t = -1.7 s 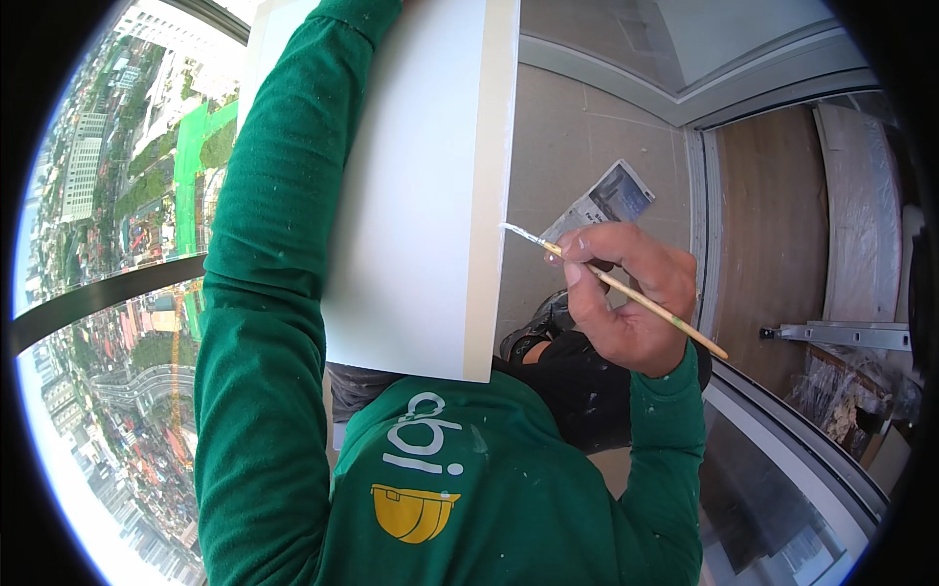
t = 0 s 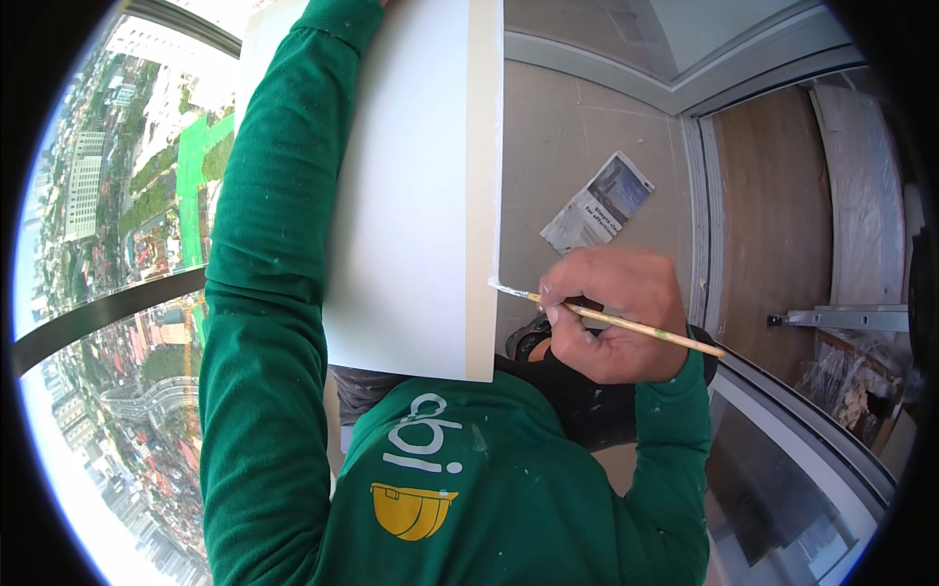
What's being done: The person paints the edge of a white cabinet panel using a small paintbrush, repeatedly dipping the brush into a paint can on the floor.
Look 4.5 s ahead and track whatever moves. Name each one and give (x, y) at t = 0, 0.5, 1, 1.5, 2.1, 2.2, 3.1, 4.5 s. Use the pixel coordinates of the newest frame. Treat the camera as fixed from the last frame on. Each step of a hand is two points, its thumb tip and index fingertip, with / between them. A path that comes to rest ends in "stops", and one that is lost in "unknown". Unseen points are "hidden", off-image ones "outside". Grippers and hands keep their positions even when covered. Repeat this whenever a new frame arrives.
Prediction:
small wooden paintbrush: (606, 318) (616, 298) (609, 338) (609, 323) (623, 260) (625, 263) (614, 323) (770, 386)
white cabinet panel: (393, 176) (394, 176) (393, 175) (392, 173) (393, 164) (382, 163) (359, 158) (323, 153)
right hand: (560, 307)/(560, 297) (565, 285)/(568, 271) (565, 323)/(563, 315) (566, 299)/(563, 293) (579, 236)/(584, 226) (582, 238)/(582, 230) (561, 322)/(581, 317) (771, 386)/(776, 381)

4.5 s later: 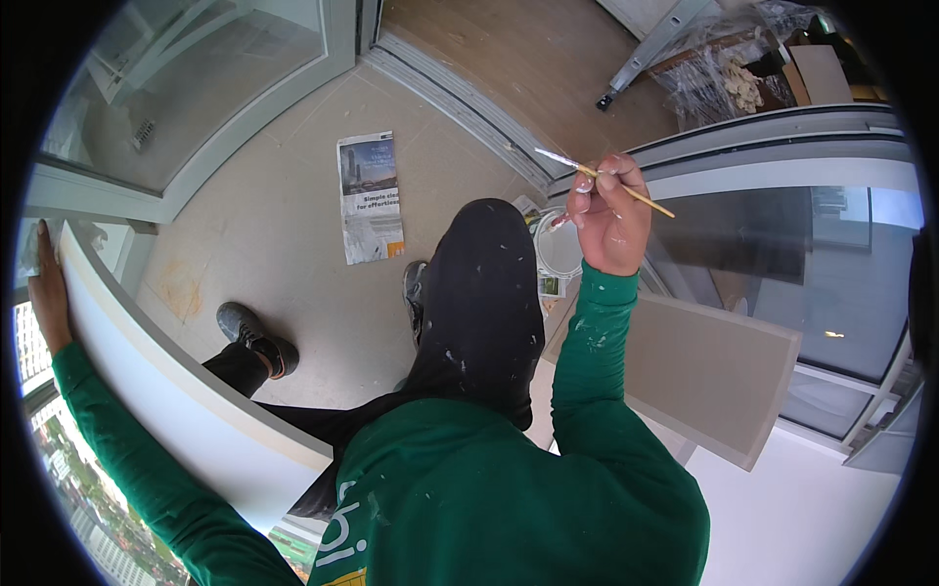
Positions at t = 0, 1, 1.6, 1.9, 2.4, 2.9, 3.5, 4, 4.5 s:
small wooden paintbrush: (605, 179) hidden hidden (564, 248) (558, 282) (568, 298) (591, 281) (430, 179) (234, 261)
white cabinet panel: (164, 393) (136, 416) (141, 395) (151, 380) (157, 374) (138, 381) (159, 385) (191, 365) (183, 374)
crumpled white rag: hidden hidden hidden (40, 258) (39, 243) hidden hidden (36, 247) (48, 241)
left hand: (46, 238)/(42, 221) (39, 251)/(42, 245) (40, 267)/(37, 260) (50, 243)/(48, 236) (51, 223)/(50, 222) (45, 230)/(46, 220) (43, 229)/(43, 219) (50, 214)/(60, 244) (57, 222)/(62, 220)
right hand: (605, 177)/(606, 167) (542, 241)/(538, 245) (529, 238)/(532, 237) (555, 251)/(559, 249) (558, 286)/(560, 281) (561, 287)/(563, 285) (592, 281)/(591, 270) (441, 175)/(430, 166) (225, 268)/(222, 264)

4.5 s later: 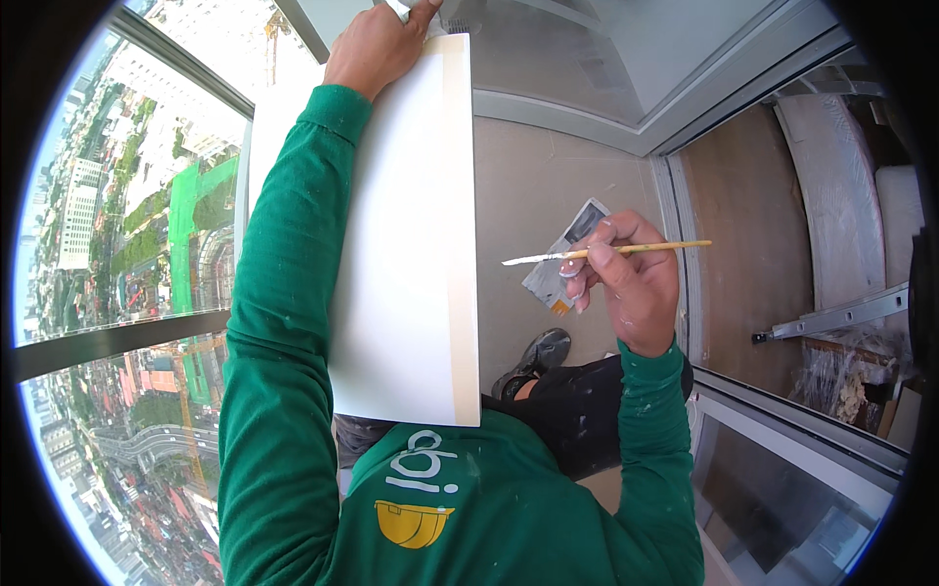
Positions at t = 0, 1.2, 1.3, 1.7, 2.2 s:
small wooden paintbrush: (607, 251) (579, 382) (578, 380) (578, 390) (580, 394)
left hand: (430, 10)/(422, 13) outside/(379, 35) stops
right hand: (599, 247)/(593, 239) (547, 375)/(554, 367) (544, 370)/(554, 365) (544, 387)/(552, 381) (546, 391)/(550, 387)

